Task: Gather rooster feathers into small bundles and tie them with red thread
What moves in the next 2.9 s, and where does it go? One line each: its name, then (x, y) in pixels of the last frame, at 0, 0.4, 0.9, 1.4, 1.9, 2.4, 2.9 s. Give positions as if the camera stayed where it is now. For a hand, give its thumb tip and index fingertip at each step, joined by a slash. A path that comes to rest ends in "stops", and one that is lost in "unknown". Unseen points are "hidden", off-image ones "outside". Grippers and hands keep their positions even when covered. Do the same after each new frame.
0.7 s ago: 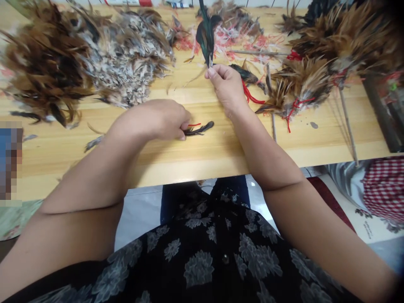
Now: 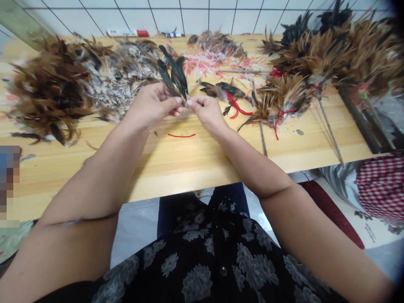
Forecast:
bunch of dark green-black feathers: (179, 76) (176, 79) (174, 79) (120, 78) (107, 89) (223, 54) (202, 59)
broad grey-brown feather: (222, 89) (222, 89) (222, 89) (221, 92) (215, 92) (191, 97) (173, 57)
left hand: (184, 102)/(176, 99) (190, 102)/(173, 100) (198, 104)/(178, 107) (205, 99)/(205, 93) (193, 89)/(196, 89) (174, 90)/(172, 91) (187, 82)/(170, 84)
right hand: (170, 98)/(181, 107) (176, 105)/(180, 112) (185, 111)/(186, 118) (168, 109)/(158, 113) (158, 109)/(151, 117) (210, 73)/(204, 84) (201, 88)/(194, 93)

